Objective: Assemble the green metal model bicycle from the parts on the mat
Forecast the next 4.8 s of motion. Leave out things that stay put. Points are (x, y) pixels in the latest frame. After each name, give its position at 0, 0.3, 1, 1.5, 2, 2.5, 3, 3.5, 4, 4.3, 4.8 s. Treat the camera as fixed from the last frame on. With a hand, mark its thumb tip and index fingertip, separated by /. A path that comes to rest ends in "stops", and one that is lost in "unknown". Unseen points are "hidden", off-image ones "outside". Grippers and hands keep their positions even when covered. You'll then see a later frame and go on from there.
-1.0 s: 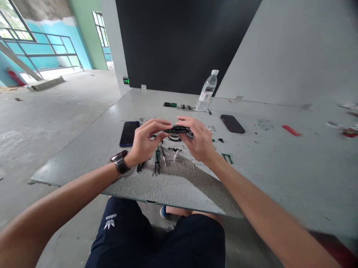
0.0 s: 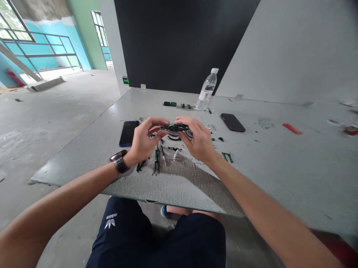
left hand: (168, 132)/(166, 124) (167, 132)/(161, 127) (168, 133)/(162, 127) (167, 131)/(162, 128) (168, 133)/(163, 128) (168, 132)/(163, 128) (167, 132)/(164, 128) (166, 131)/(164, 127) (168, 135)/(168, 131) (167, 131)/(171, 123) (174, 138)/(172, 120)
right hand: (179, 131)/(174, 123) (179, 131)/(173, 124) (179, 132)/(174, 124) (179, 131)/(174, 124) (179, 132)/(174, 124) (179, 132)/(173, 124) (178, 132)/(174, 124) (178, 131)/(178, 120) (182, 128)/(181, 119) (178, 130)/(177, 119) (177, 133)/(173, 120)

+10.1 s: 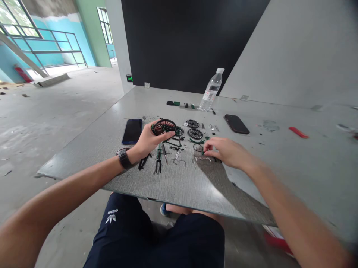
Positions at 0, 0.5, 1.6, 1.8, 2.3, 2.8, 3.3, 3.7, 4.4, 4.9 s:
right hand: (205, 152)/(208, 154) (194, 127)/(189, 122) (178, 130)/(180, 128) (178, 131)/(180, 130) (178, 131)/(179, 132) (179, 132)/(180, 132) (177, 132)/(179, 132) (175, 133)/(179, 134) (175, 134)/(176, 134) (175, 133)/(176, 132)

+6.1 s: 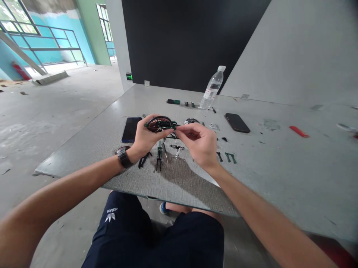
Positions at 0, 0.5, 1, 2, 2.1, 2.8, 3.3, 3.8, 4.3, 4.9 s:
green model bicycle frame with wheel: (162, 125) (161, 124) (161, 123) (163, 130) (168, 138) (175, 140) (171, 119) (168, 119) stops
left hand: (175, 131)/(166, 122) (173, 127)/(165, 123) (172, 127)/(166, 123) (170, 133)/(171, 126) (170, 139)/(176, 136) (179, 140)/(183, 144) (181, 124)/(180, 117) (180, 123)/(174, 121) (180, 127)/(176, 123) (179, 124)/(173, 123)
right hand: (177, 131)/(176, 130) (176, 131)/(175, 125) (174, 133)/(174, 129) (173, 135)/(174, 126) (173, 138)/(174, 127) (180, 140)/(174, 129) (191, 127)/(189, 117) (181, 132)/(182, 126) (178, 135)/(179, 124) (198, 132)/(198, 135)

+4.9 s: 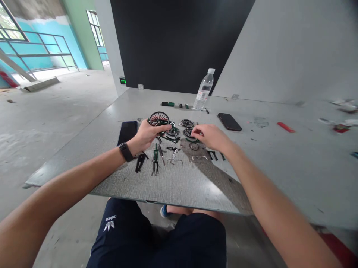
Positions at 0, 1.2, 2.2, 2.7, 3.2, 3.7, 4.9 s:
green model bicycle frame with wheel: (162, 124) (158, 119) (154, 115) stops
small silver screwdriver: (162, 155) (162, 155) (163, 149) (163, 147) (167, 148) (197, 119) (174, 145)
left hand: (173, 126)/(168, 125) (169, 121)/(163, 119) (166, 115)/(159, 116) (166, 115)/(158, 116) (164, 114)/(157, 115) (164, 115)/(157, 115) (166, 117)/(159, 117)
right hand: (193, 133)/(193, 136) (212, 125)/(216, 128) (168, 148)/(161, 154) (166, 148)/(159, 151) (176, 141)/(166, 146) (197, 120)/(195, 125) (178, 144)/(172, 146)

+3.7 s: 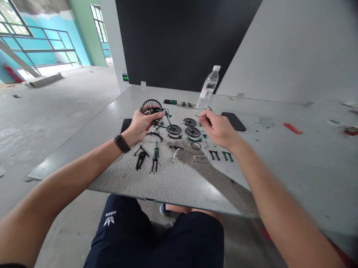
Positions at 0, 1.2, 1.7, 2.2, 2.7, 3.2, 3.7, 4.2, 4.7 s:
small silver screwdriver: (200, 117) (176, 144) stops
right hand: (200, 118)/(198, 123) (180, 142)/(174, 145) stops

